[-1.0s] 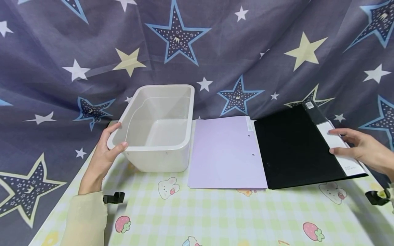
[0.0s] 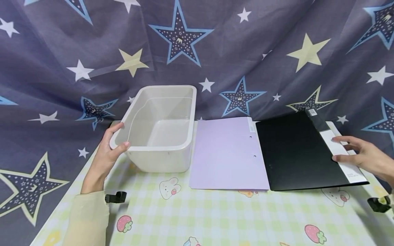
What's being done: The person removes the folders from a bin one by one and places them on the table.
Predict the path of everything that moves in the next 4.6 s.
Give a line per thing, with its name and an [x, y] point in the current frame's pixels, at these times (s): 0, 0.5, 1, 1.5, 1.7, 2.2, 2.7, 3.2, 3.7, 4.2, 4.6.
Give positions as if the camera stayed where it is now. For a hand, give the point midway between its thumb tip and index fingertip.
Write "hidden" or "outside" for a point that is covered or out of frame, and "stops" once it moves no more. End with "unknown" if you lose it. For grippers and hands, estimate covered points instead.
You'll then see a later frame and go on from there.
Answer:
right hand: [323, 147] [322, 150] [322, 153] [321, 155] [321, 155] [320, 157] [320, 158] [320, 157] [322, 158] [324, 160] [324, 161]

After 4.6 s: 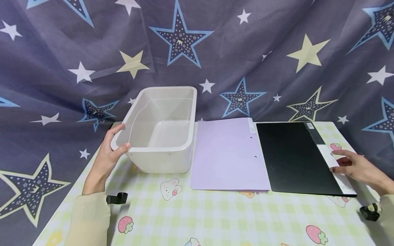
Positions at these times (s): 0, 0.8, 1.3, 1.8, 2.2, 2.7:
right hand: [325, 161] [327, 157] [331, 155] [329, 154] [322, 151] [312, 151]

